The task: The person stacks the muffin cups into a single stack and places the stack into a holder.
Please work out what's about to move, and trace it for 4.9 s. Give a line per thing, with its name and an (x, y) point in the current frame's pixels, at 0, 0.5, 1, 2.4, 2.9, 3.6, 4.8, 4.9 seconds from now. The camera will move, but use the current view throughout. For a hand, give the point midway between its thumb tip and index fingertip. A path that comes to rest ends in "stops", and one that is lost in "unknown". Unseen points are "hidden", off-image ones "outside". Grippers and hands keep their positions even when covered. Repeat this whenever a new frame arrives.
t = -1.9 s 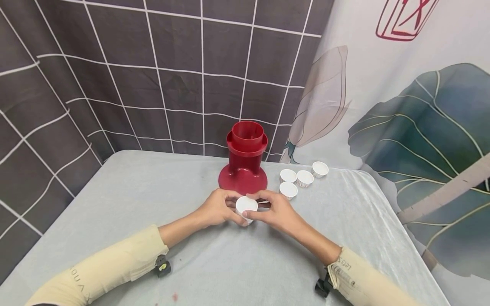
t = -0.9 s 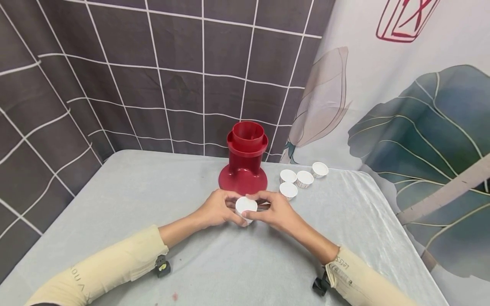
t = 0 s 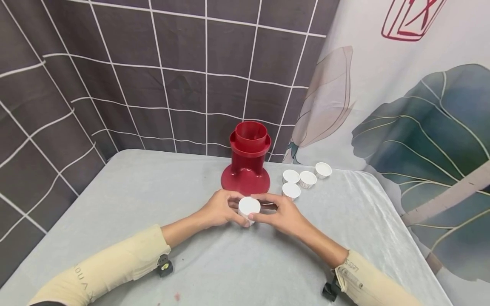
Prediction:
right hand: (253, 208) (262, 205) (272, 200) (292, 191) (292, 191) (291, 191) (287, 187) (285, 187)

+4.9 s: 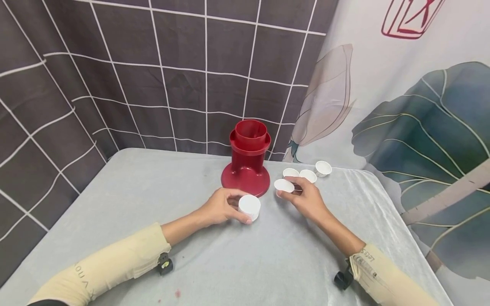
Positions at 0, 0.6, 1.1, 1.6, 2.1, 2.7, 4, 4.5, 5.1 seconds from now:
white paper muffin cup: (284, 186) (277, 186) (271, 187) (269, 186) (264, 186) (257, 189) (249, 202) stops
right hand: (285, 185) (279, 186) (273, 187) (269, 187) (265, 185) (257, 189) (250, 204) stops

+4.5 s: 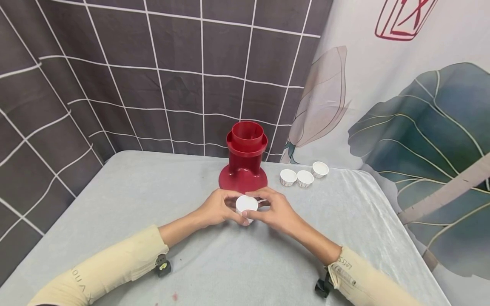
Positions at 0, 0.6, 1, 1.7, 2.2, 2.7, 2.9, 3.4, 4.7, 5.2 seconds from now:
right hand: (247, 205) (247, 206) (247, 207) (246, 206) (247, 205) (252, 205) (254, 205) (261, 203) (287, 185) (290, 184)

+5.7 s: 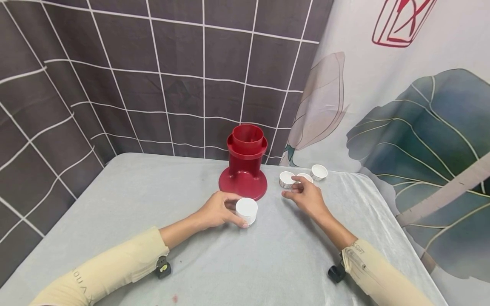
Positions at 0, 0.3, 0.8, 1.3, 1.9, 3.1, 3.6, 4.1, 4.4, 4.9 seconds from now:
white paper muffin cup: (286, 179) (286, 179) (281, 184) (278, 185) (277, 186) (266, 187) (259, 190) (251, 197) (249, 200) (247, 204)
right hand: (291, 185) (288, 187) (284, 193) (282, 193) (280, 189) (268, 187) (260, 191) (253, 197) (249, 202) (248, 206)

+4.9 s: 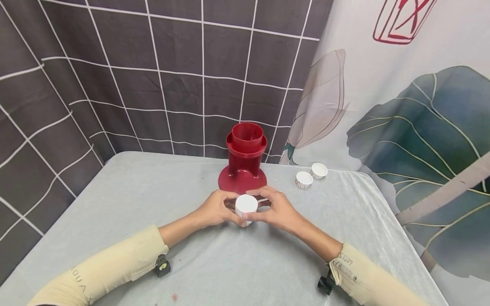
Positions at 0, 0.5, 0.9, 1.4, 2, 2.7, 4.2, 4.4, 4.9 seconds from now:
right hand: (247, 205) (247, 206) (248, 209) (248, 209) (248, 209) (249, 206) (269, 190) (273, 188) (285, 180)

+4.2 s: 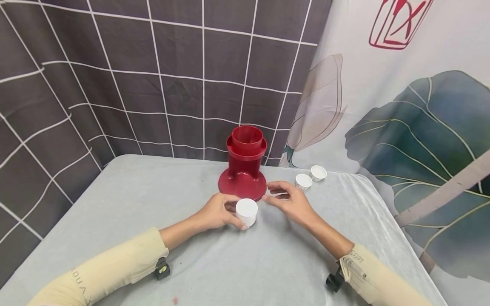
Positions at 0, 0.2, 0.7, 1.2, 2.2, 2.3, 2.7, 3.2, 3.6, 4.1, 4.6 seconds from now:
white paper muffin cup: (303, 182) (303, 182) (303, 182) (303, 182) (303, 180) (303, 180) (301, 180) (295, 182) (291, 181) (280, 183) (262, 190)
right hand: (269, 192) (273, 190) (284, 182) (296, 177) (305, 179) (305, 179) (304, 179) (296, 182) (293, 181) (281, 183) (263, 191)

